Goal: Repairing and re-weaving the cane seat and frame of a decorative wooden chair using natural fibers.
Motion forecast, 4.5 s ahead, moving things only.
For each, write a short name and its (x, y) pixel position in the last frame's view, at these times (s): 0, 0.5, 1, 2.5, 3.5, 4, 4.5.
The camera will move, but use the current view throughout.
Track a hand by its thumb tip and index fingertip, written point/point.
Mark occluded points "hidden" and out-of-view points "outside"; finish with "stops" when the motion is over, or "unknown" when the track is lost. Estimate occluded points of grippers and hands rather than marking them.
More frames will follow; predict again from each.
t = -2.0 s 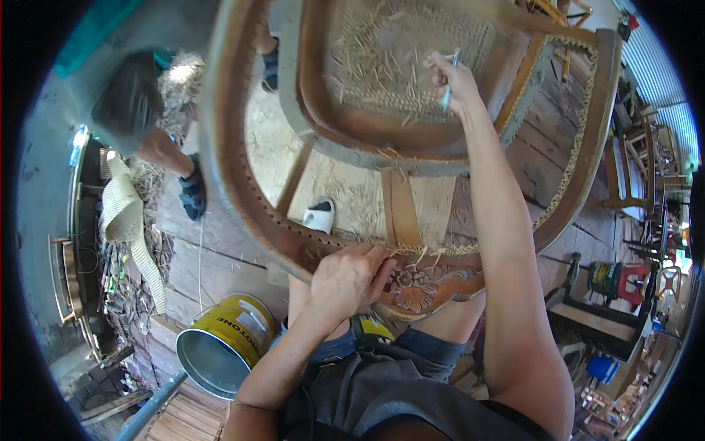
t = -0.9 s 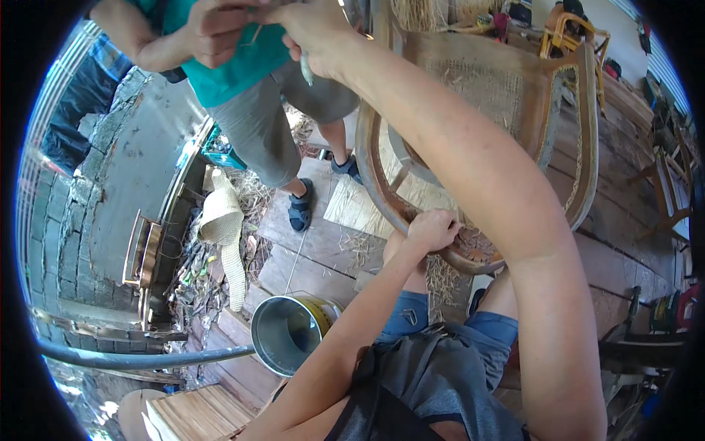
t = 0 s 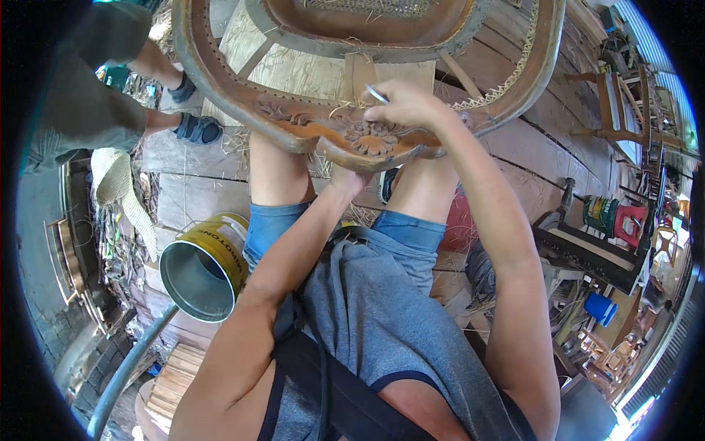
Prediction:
carved wooden chair with cane seat: (369, 46) (368, 45) (364, 48) (372, 31) outside outside outside
small knife with pale green handle: (379, 96) (399, 94) (430, 103) hidden outside outside (380, 95)
left hand: (348, 136)/(365, 132) (345, 133)/(361, 127) (358, 143)/(368, 135) (399, 114)/(351, 105) unknown
right hand: (370, 104)/(372, 102) (383, 103)/(387, 101) (405, 95)/(411, 89) (467, 118)/(444, 98) outside outside (357, 70)/(370, 74)

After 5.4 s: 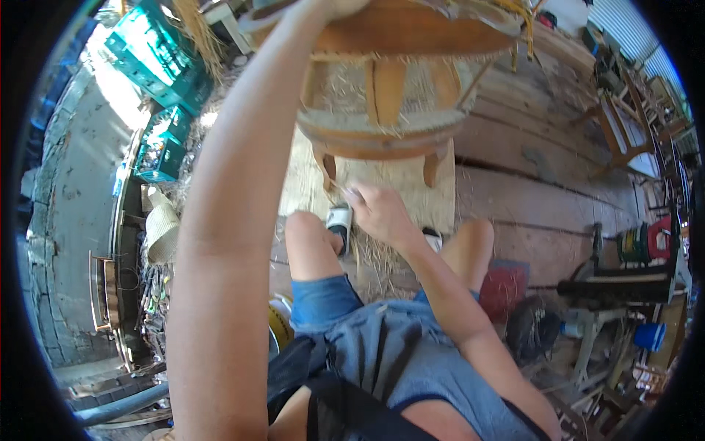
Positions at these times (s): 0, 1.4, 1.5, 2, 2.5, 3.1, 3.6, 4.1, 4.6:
carved wooden chair with cane seat: (386, 94) (445, 84) (443, 87) (416, 87) (403, 89) (396, 86) stops
small knife with pale green handle: (358, 198) hidden hidden (498, 133) (468, 107) (435, 82) (435, 172) (438, 77) (444, 138)
right hand: (353, 192)/(357, 186) (377, 73)/(374, 76) (395, 63)/(382, 82) (487, 98)/(478, 114) (474, 176)/(470, 174) (425, 68)/(418, 78) (428, 152)/(427, 164) (432, 62)/(420, 78) (452, 119)/(440, 139)

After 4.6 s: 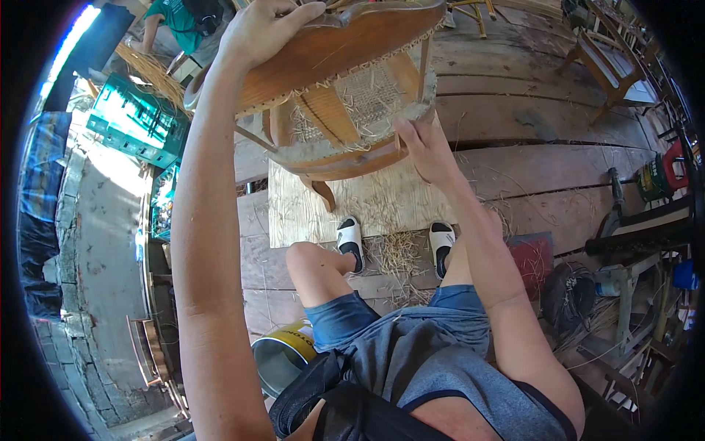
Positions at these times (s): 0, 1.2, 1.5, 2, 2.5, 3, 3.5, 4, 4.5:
carved wooden chair with cane seat: (331, 108) (325, 113) (326, 114) (324, 114) (324, 115) (322, 117) (315, 117) (307, 126) (299, 130)
small knife with pale green handle: (401, 141) (469, 162) (418, 139) (368, 90) (371, 101) (365, 93) (347, 96) (336, 102) (319, 104)
right hand: (401, 120)/(400, 142) (487, 133)/(467, 156) (405, 133)/(407, 142) (361, 72)/(359, 95) (352, 88)/(348, 89) (337, 81)/(351, 101) (325, 86)/(345, 97) (303, 115)/(331, 118) (294, 107)/(308, 120)

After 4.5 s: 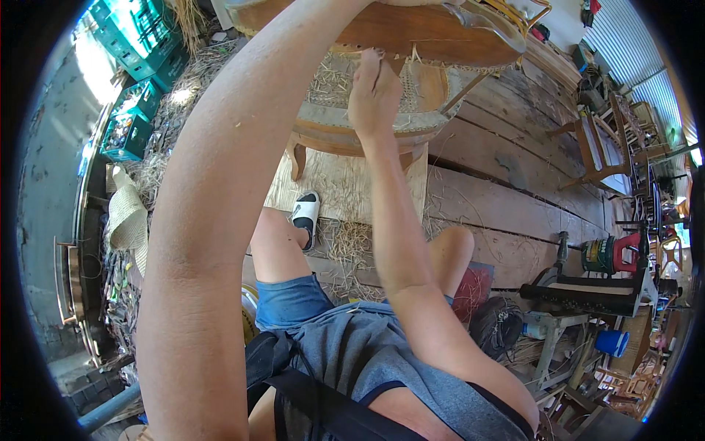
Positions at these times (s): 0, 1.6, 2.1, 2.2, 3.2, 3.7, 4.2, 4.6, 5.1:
carved wooden chair with cane seat: (347, 88) (406, 79) hidden hidden (378, 81) (379, 88) (382, 67) (380, 78) (375, 84)
small knife with pale green handle: (378, 73) (371, 81) (373, 74) (374, 74) (364, 143) (400, 73) (398, 94) (372, 123) (406, 108)
right hand: (354, 63)/(353, 83) (354, 57)/(357, 87) (363, 51)/(364, 76) (365, 53)/(364, 79) (344, 120)/(361, 119) (381, 55)/(395, 81) (367, 80)/(380, 107) (355, 100)/(363, 116) (380, 56)/(379, 85)

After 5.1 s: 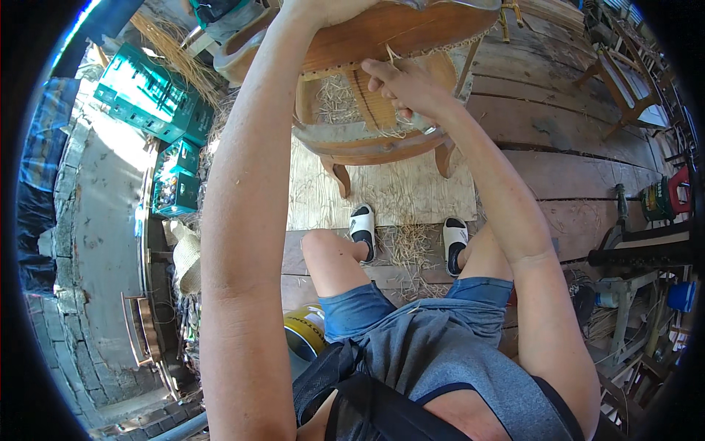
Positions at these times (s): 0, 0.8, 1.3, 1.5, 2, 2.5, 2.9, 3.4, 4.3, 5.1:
carved wooden chair with cane seat: (369, 94) (374, 92) (383, 90) (382, 91) (381, 90) (380, 91) (380, 87) (374, 91) (382, 88) (376, 94)
small knife with pale green handle: (410, 105) (423, 112) (418, 89) (409, 75) (407, 85) (425, 107) (399, 103) (437, 126) (445, 122) (462, 228)
right hand: (366, 66)/(379, 91) (382, 60)/(395, 94) (399, 86)/(400, 97) (399, 67)/(402, 78) (388, 73)/(392, 88) (400, 63)/(405, 83) (405, 55)/(398, 60) (409, 91)/(412, 101) (435, 110)/(437, 117) (455, 232)/(465, 231)

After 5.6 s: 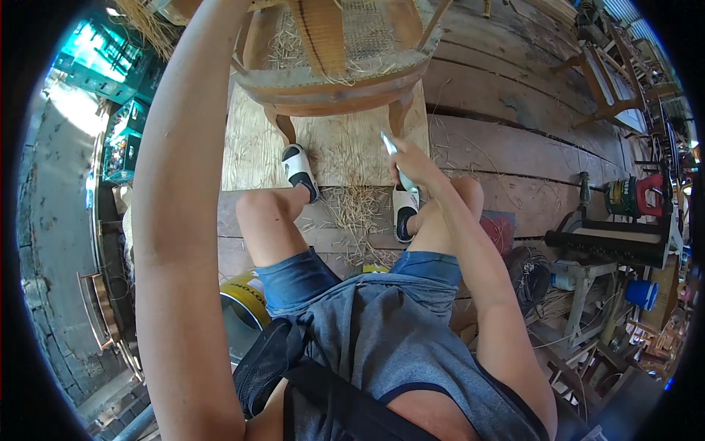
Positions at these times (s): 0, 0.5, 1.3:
carved wooden chair with cane seat: (328, 46) (309, 46) (315, 160)
small knife with pale green handle: (398, 163) (485, 33) (535, 185)
left hand: outside outside (298, 284)/(284, 263)
right hand: (387, 155)/(386, 160) outside (565, 125)/(539, 120)

